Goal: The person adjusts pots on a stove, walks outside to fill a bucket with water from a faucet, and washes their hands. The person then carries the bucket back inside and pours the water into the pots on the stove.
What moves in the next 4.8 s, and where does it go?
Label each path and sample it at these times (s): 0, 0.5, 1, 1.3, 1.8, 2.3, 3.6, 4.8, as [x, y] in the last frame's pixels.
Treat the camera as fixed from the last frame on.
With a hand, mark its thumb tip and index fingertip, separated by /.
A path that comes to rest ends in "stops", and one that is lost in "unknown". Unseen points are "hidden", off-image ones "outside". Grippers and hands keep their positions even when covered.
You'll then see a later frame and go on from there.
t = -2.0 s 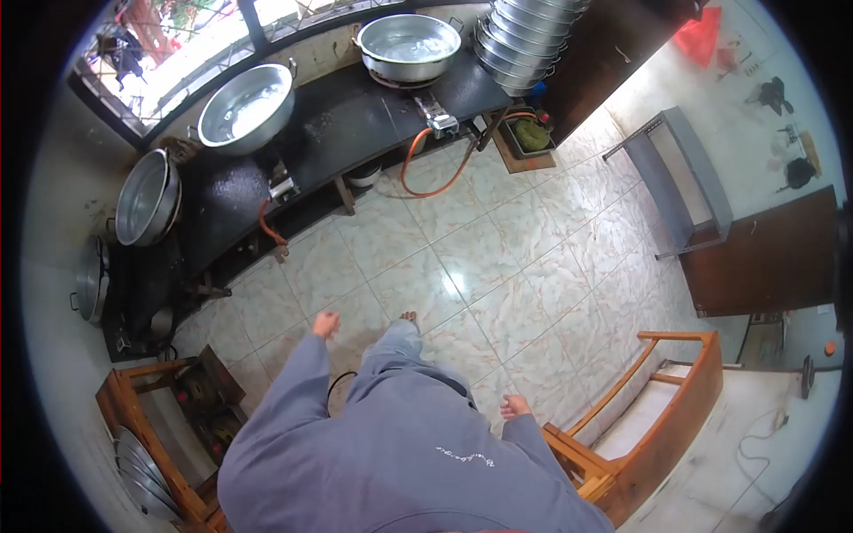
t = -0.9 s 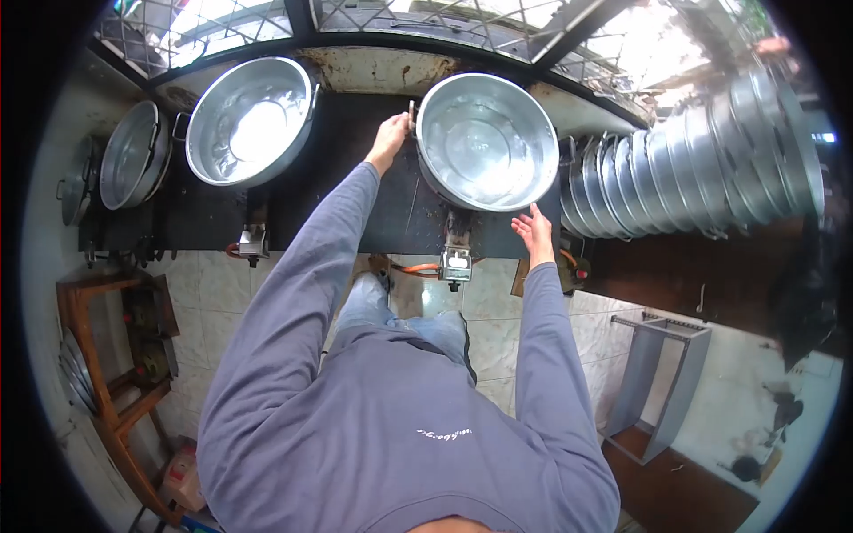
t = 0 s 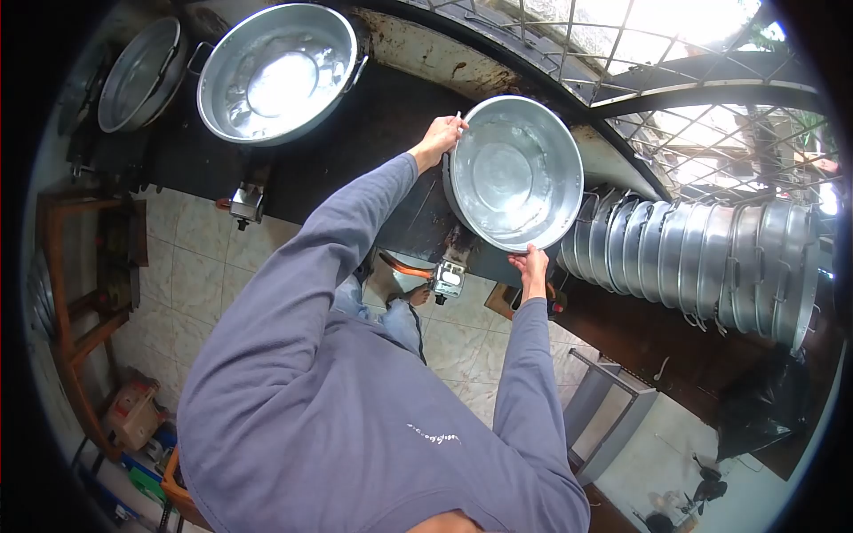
left hand: [461, 118]/[467, 129] [466, 113]/[471, 125] [423, 133]/[428, 133] [355, 260]/[358, 260] [448, 341]/[445, 335] [433, 314]/[429, 305] [441, 307]/[444, 285] [430, 293]/[434, 287]
right hand: [530, 245]/[525, 246] [530, 243]/[526, 244] [536, 275]/[529, 275] [481, 362]/[479, 361] [458, 351]/[460, 347] [451, 319]/[452, 317] [462, 306]/[465, 300] [487, 246]/[486, 242]

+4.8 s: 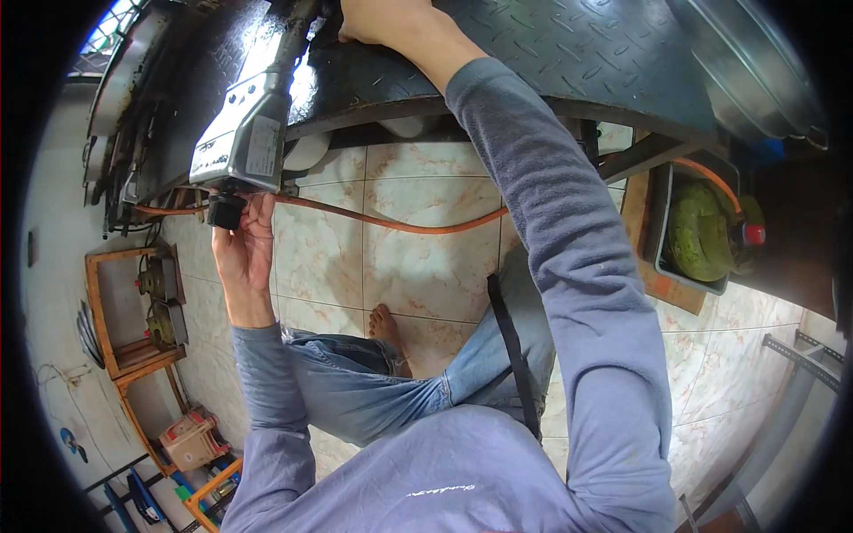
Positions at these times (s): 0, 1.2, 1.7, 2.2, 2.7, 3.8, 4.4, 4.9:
left hand: [218, 206]/[231, 185] [337, 249]/[351, 254] [329, 290]/[340, 293] [70, 188]/[99, 180] unknown
right hand: [349, 0]/[355, 1] [441, 318]/[441, 281] [386, 397]/[413, 372] unknown

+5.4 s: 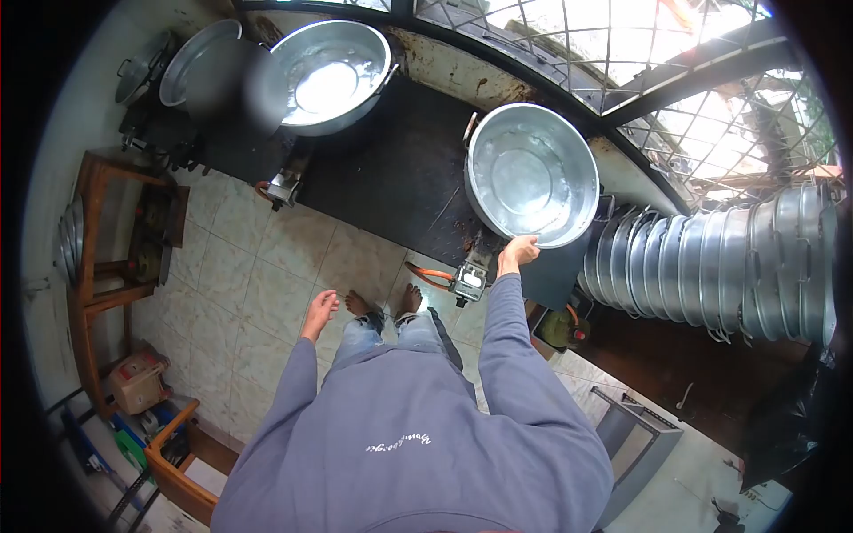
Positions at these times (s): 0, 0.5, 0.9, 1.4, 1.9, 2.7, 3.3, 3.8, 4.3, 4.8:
large aluminium pot with two handles: [532, 176] [531, 176] [530, 175] [529, 176] [527, 176] [524, 180] [532, 232] [532, 232] [544, 192] [546, 189]
left hand: [334, 295]/[335, 292] [339, 329]/[339, 327] [323, 347]/[324, 346] [341, 311]/[342, 309] [342, 339]/[343, 339] [343, 368]/[345, 364] [358, 335]/[356, 330] [479, 277]/[469, 268] [498, 216]/[488, 216] [505, 222]/[499, 220]
right hand: [537, 238]/[528, 244] [541, 232]/[527, 240] [533, 237]/[525, 235] [530, 238]/[522, 237] [530, 240]/[524, 238] [536, 231]/[528, 238] [473, 365]/[478, 354] [538, 402]/[538, 396] [569, 312]/[562, 318] [575, 235]/[567, 239]

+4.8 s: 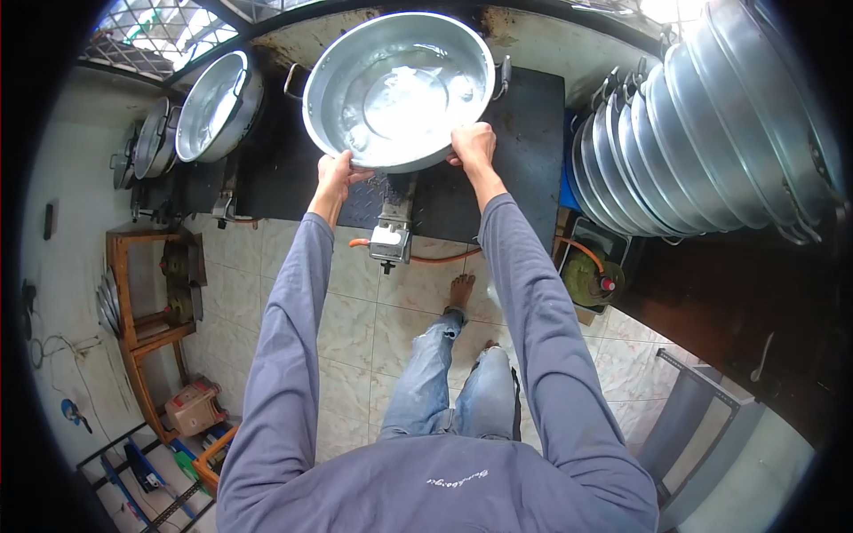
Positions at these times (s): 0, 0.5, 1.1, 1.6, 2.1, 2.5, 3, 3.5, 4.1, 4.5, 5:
left hand: [352, 152]/[356, 153] [354, 154]/[359, 155] [353, 147]/[357, 149] [392, 414]/[380, 403] [374, 452]/[372, 444] [378, 472]/[381, 470] [402, 498]/[401, 497] [518, 499]/[514, 486] [601, 430]/[592, 422] [652, 383]/[641, 377] [732, 287]/[721, 283]
right hand: [460, 127]/[457, 138] [464, 122]/[461, 138] [456, 128]/[462, 157] [546, 432]/[551, 432] [534, 424]/[535, 425] [454, 453]/[456, 448] [535, 480]/[536, 480] [583, 492]/[586, 488] [681, 438]/[672, 442] [733, 369]/[728, 371] [783, 259]/[779, 263]

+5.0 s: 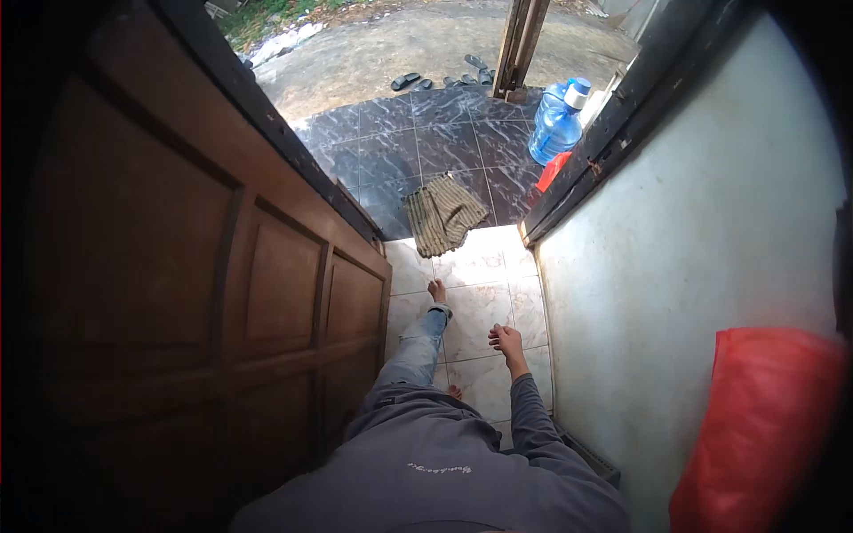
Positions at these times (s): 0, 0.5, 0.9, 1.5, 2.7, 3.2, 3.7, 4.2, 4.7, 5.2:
left hand: [352, 401]/[348, 396] [374, 257]/[368, 258] [396, 137]/[392, 140] [393, 37]/[391, 41] outside outside [609, 16]/[606, 16] [679, 48]/[679, 49] [690, 67]/[690, 69] [726, 87]/[725, 88]
right hand: [496, 326]/[491, 334] [529, 232]/[527, 241] [513, 105]/[516, 112] [491, 39]/[491, 42] [554, 10]/[554, 13] [584, 24]/[581, 24] [651, 43]/[649, 43] [668, 74]/[667, 73] [725, 102]/[723, 103] [732, 133]/[729, 133]

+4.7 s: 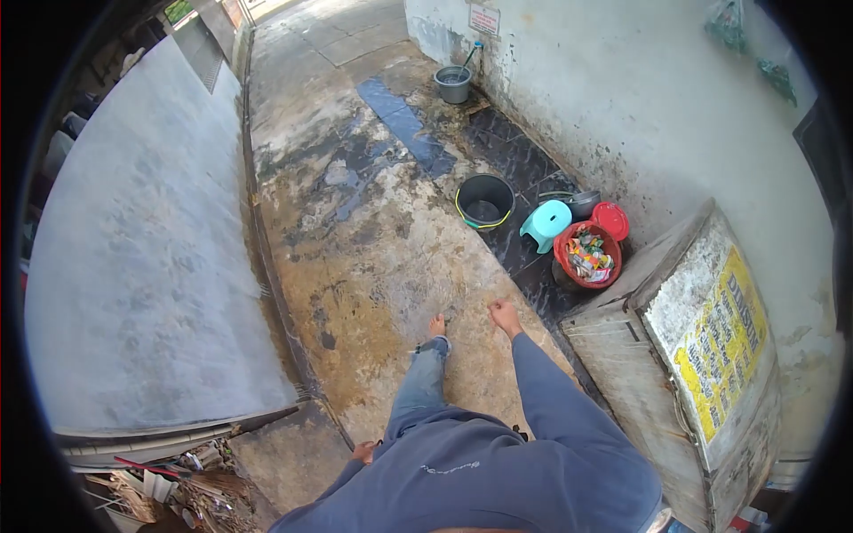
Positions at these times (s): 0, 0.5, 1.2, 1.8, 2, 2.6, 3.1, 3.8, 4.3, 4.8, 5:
black bucket with yellow handle: [484, 203] [484, 203] [474, 159] [370, 73] [352, 82] [353, 118] [348, 116] [394, 85] [441, 77] [458, 87] [459, 87]
grey plastic bucket: [453, 84] [453, 84] [453, 84] [453, 84] [453, 84] [453, 84] [454, 82] [465, 88] [475, 89] stops
left hand: [375, 442]/[372, 433] [327, 247]/[324, 248] [342, 156]/[336, 156] [376, 68]/[375, 71] [363, 76]/[361, 79] [362, 111]/[363, 115] [352, 105]/[349, 112] [390, 77]/[388, 81] [431, 68]/[427, 72] [445, 78]/[442, 82] [444, 79]/[443, 83]
right hand: [490, 304]/[490, 309] [495, 232]/[495, 242] [486, 154]/[490, 159] [447, 38]/[456, 40] [472, 38]/[483, 36] [462, 55]/[465, 62] [461, 86]/[462, 90] [482, 97]/[484, 100] [496, 103]/[500, 107] [502, 88]/[510, 91] [480, 51]/[481, 57]

